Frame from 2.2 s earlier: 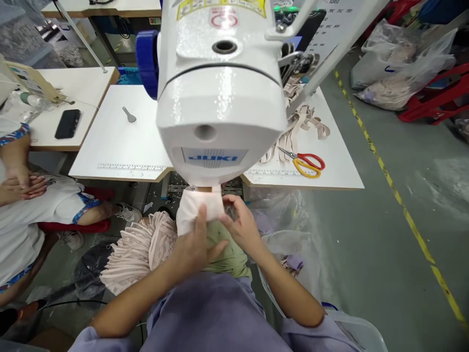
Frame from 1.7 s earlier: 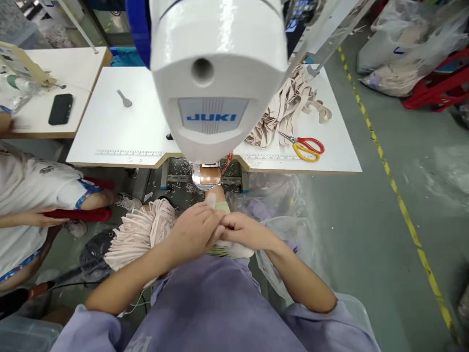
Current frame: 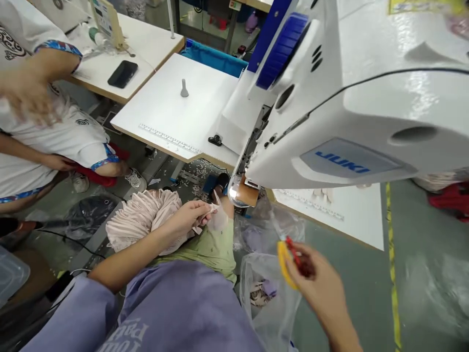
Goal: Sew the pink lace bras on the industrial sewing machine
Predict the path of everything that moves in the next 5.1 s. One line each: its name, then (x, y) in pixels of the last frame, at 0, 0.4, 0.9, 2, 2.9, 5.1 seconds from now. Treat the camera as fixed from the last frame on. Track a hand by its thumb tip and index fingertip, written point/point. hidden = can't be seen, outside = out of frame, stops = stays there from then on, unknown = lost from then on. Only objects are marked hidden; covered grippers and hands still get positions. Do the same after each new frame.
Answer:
pink lace bra: (213, 216) (217, 211) (216, 214) (219, 214) (234, 234) (217, 189)
red and yellow scissors: (288, 256) (229, 237) (236, 249) (306, 196) (341, 189) (341, 189)
right hand: (286, 255)/(289, 243) (229, 244)/(231, 229) (235, 259)/(236, 239) (295, 209)/(307, 196) (259, 224)/(248, 229) (261, 171)/(251, 169)

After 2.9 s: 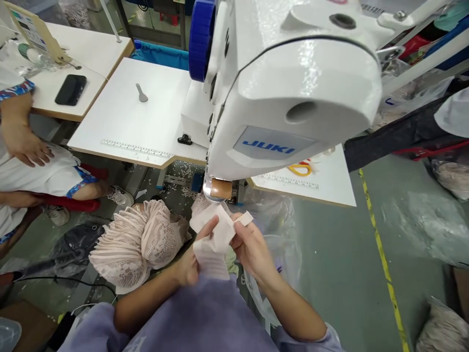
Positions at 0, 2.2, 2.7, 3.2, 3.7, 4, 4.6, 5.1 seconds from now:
pink lace bra: (214, 235) (193, 192) (195, 192) (191, 192) (192, 191) (197, 191) (205, 196) (232, 227)
right hand: (234, 219)/(228, 226) (230, 165)/(222, 164) unknown

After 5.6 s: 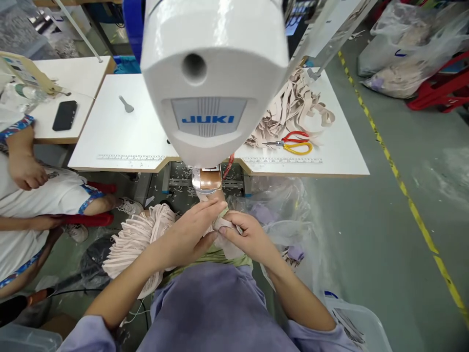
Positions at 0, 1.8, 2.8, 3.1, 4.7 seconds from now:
pink lace bra: (224, 233) (240, 216) (189, 213) hidden hidden
small bunch of pink lace bras: hidden hidden (155, 247) (138, 245) (183, 277)
left hand: (213, 232)/(228, 205) (178, 254)/(163, 227) (169, 275)/(154, 246) (164, 262)/(152, 236) (180, 249)/(182, 258)
right hand: (220, 226)/(225, 235) (270, 212)/(282, 202) (127, 250)/(134, 244) (130, 237)/(133, 236) (192, 309)/(188, 298)

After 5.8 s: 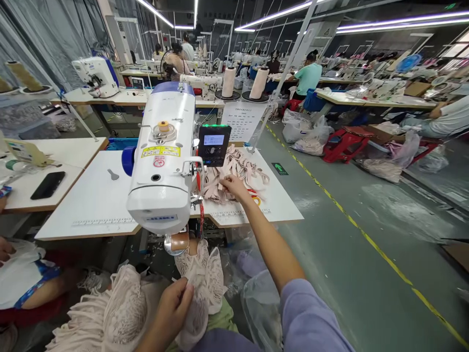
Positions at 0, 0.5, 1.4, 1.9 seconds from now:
small bunch of pink lace bras: (199, 288) (199, 288) (196, 288) (188, 276)
pink bra strap: hidden (226, 201) (235, 186) (206, 268)
left hand: (193, 283)/(185, 300) (192, 286)/(195, 271) (191, 286)/(200, 281) (204, 307)/(208, 307)
right hand: (221, 180)/(223, 183) (224, 211)/(228, 207) (239, 179)/(238, 182) (204, 268)/(210, 239)

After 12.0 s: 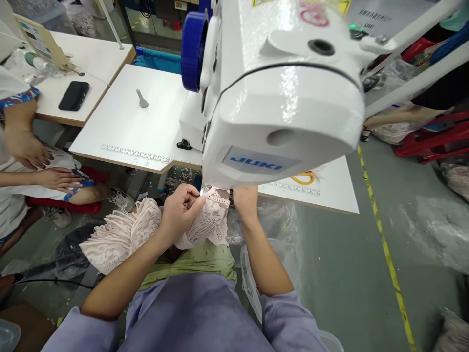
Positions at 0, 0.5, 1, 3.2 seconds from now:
small bunch of pink lace bras: (207, 219) (204, 236) (203, 243) (211, 232)
pink bra strap: (209, 190) (227, 201) (211, 235) (172, 202)
left hand: (203, 196)/(197, 198) (208, 221)/(202, 208) (200, 241)/(209, 238) (169, 211)/(175, 209)
right hand: (230, 173)/(230, 175) (234, 235)/(230, 236) (223, 223)/(210, 220) (218, 223)/(219, 224)

